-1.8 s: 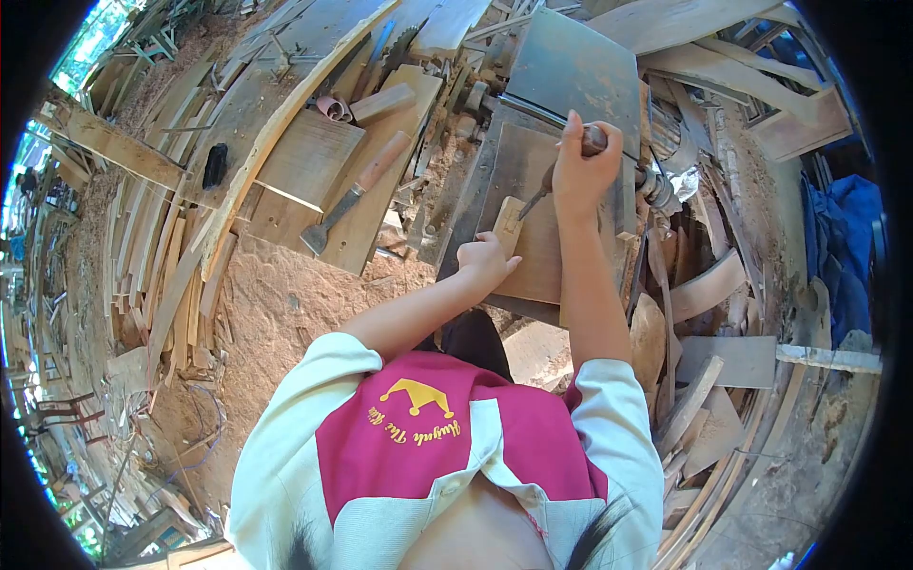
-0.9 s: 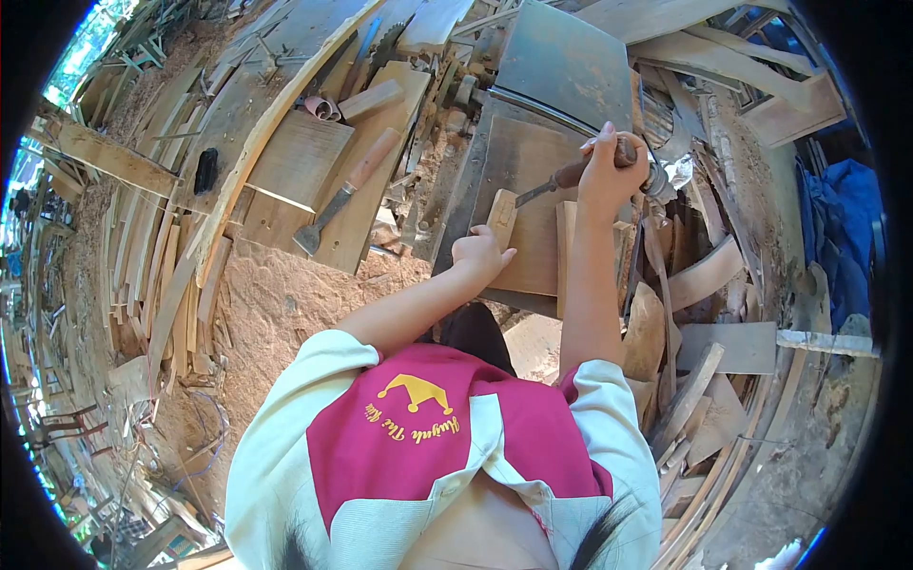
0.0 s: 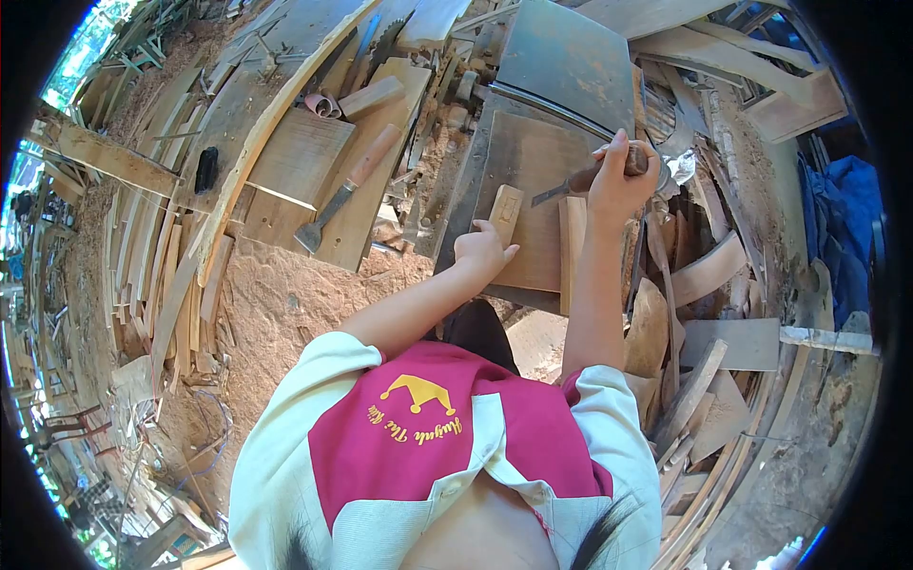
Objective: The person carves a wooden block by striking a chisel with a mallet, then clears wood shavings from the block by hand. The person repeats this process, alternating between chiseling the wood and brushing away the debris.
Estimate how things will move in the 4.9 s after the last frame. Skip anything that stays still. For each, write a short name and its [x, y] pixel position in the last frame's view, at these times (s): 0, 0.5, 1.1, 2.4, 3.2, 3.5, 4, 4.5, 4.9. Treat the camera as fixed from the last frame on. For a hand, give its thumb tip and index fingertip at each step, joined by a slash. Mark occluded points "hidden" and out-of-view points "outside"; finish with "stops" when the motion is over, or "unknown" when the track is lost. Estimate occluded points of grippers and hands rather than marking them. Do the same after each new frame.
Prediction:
narrow chisel with dark wooden handle: [582, 180] [575, 181] [575, 182] [577, 185] [572, 177] [572, 178] [575, 151] [584, 157] [603, 170]
small notched wooden block: [504, 219] [503, 220] [502, 221] [502, 219] [502, 220] [499, 240] stops
long wooden block mallet: [571, 252] [571, 252] [571, 252] [571, 252] [571, 252] [571, 252] [576, 256] [593, 253] [668, 205]
left hand: [514, 250]/[474, 222] [515, 249]/[475, 223] [515, 249]/[475, 223] [515, 249]/[476, 224] [518, 250]/[477, 220] [563, 215]/[553, 153] [587, 168]/[585, 148] [595, 174]/[594, 151] [611, 192]/[609, 166]
right hand: [621, 133]/[625, 141] [619, 136]/[622, 145] [625, 136]/[627, 147] [629, 141]/[632, 151] [610, 131]/[616, 142] [601, 137]/[615, 149] [587, 246]/[615, 247] [589, 278]/[606, 271] [653, 265]/[668, 243]

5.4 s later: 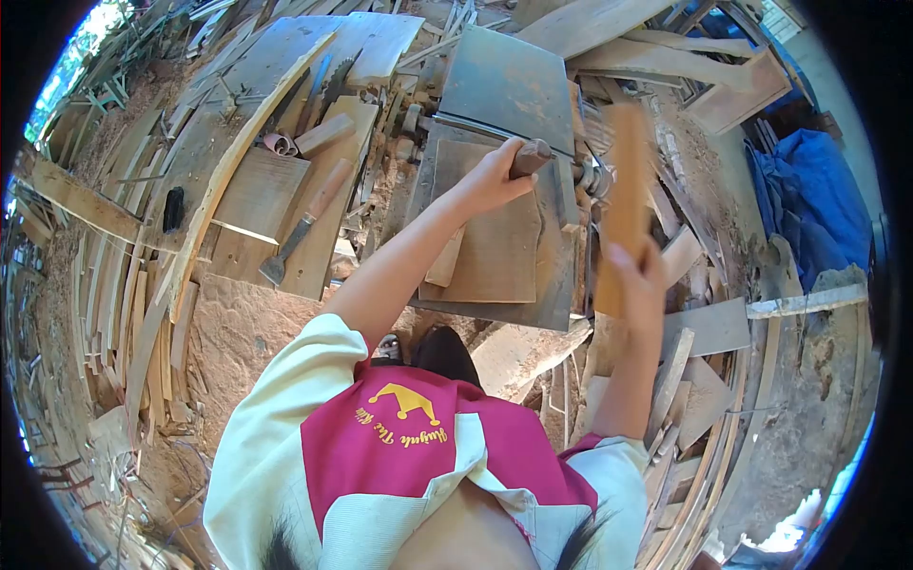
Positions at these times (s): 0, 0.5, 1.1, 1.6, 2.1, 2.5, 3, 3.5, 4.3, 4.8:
narrow chisel with dark wooden handle: [524, 162] [526, 168] [524, 168] [525, 169] [532, 174] [519, 184] [522, 199] [531, 215] [532, 239] [523, 222]
long wooden block mallet: [623, 211] [696, 212] [586, 195] [539, 259] [530, 264] stops
left hand: [537, 178]/[529, 154] [539, 188]/[532, 161] [540, 188]/[530, 161] [541, 190]/[532, 165] [547, 193]/[541, 168] [515, 211]/[510, 171] [458, 265]/[447, 202] stops
right hand: [615, 246]/[627, 230] [670, 234]/[664, 213] [587, 229]/[593, 212] [531, 271]/[554, 274] [552, 218]/[610, 202] [550, 154]/[546, 149] [570, 176]/[560, 169] [595, 209]/[581, 198] [595, 249]/[586, 237] [569, 215]/[561, 203]

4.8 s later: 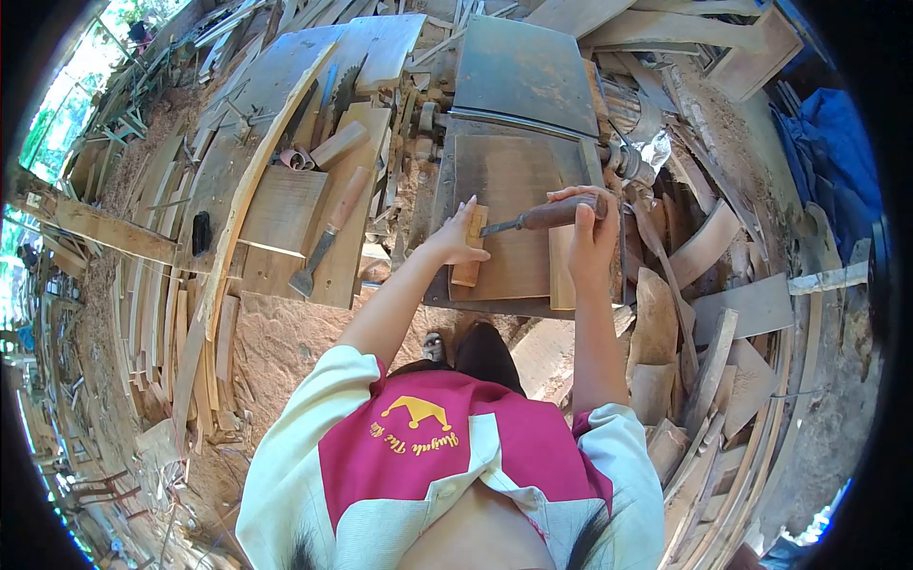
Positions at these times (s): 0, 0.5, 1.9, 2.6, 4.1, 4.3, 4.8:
narrow chisel with dark wooden handle: [539, 217] [532, 210] [525, 199] [518, 198] [514, 150] stops
long wooden block mallet: [561, 256] [561, 256] [561, 256] [561, 256] [586, 181] [745, 172] [651, 146]
right hand: [586, 205]/[578, 192] [551, 177]/[562, 177] [556, 160]/[564, 163] [540, 158]/[549, 163] [583, 219]/[604, 199] [672, 176]/[683, 144] [633, 172]/[635, 139]

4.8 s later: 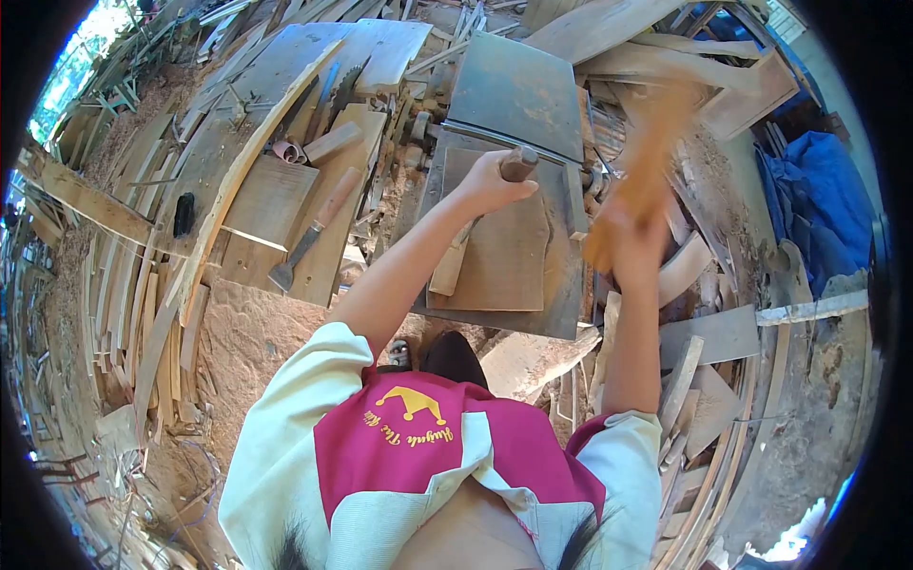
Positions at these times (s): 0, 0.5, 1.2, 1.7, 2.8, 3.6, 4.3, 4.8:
narrow chisel with dark wooden handle: [511, 168] [520, 175] [524, 184] [515, 188] [504, 184] [524, 228] [532, 222] [544, 233]
small notched wooden block: [451, 262] [451, 262] [451, 262] [451, 262] [451, 262] [452, 243] [473, 241] hidden
long wooden block mallet: [642, 178] [584, 214] [651, 218] [564, 222] [520, 271] stops
left hand: [537, 186]/[519, 181] [544, 195]/[525, 187] [541, 204]/[532, 192] [535, 206]/[529, 194] [527, 209]/[521, 182] [459, 269]/[434, 248] [477, 268]/[466, 219] unknown
right hand: [622, 199]/[625, 170] [590, 227]/[611, 205] [615, 244]/[625, 216] [565, 246]/[577, 228] [516, 177]/[532, 144] [568, 210]/[578, 199] [572, 198]/[574, 197] [596, 223]/[597, 223]

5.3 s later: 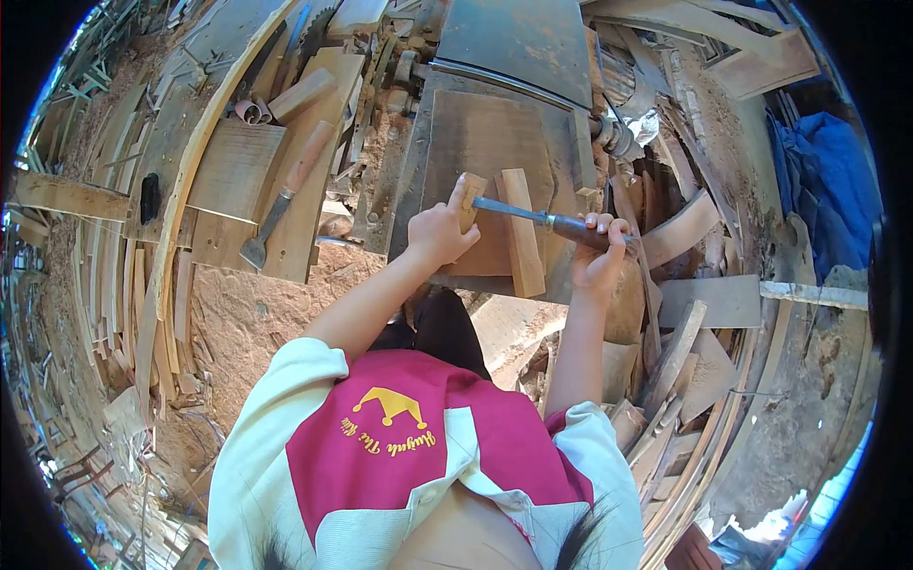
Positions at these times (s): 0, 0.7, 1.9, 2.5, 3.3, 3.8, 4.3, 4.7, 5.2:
narrow chisel with dark wooden handle: [556, 224] [558, 231] [549, 227] [538, 208] [522, 196] [533, 199] [531, 196] [532, 198] [536, 203]
right hand: [612, 226]/[614, 232] [614, 240]/[611, 244] [597, 220]/[598, 220] [570, 183]/[571, 183] [539, 166]/[547, 171] [562, 173]/[564, 175] [560, 171]/[562, 172] [565, 173]/[566, 176] [573, 180]/[575, 182]

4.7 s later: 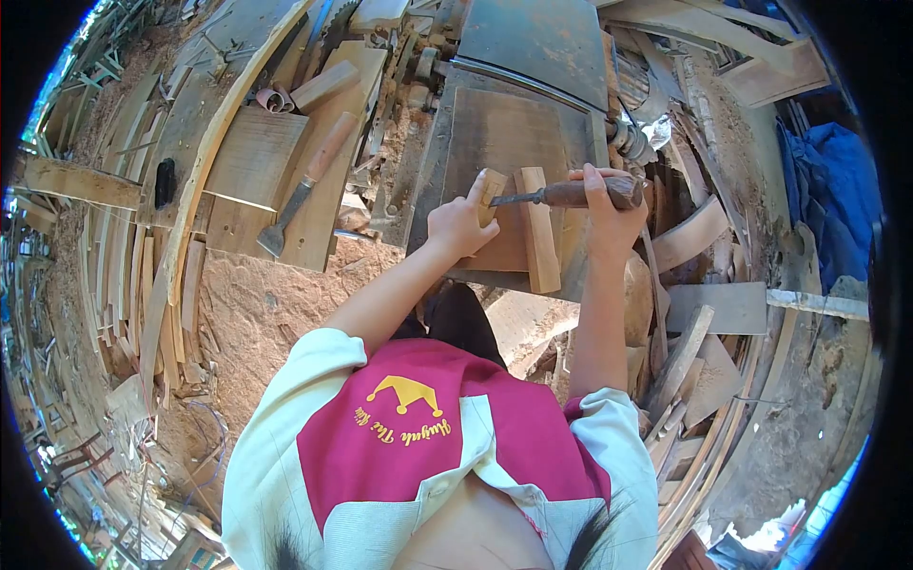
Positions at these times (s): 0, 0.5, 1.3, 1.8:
narrow chisel with dark wooden handle: [556, 194] [559, 199] [542, 183] [561, 160]
small notched wooden block: [489, 197] [489, 197] [489, 198] [486, 239]
right hand: [589, 171]/[589, 174] [595, 178]/[596, 180] [557, 149]/[562, 158] [538, 155]/[563, 148]

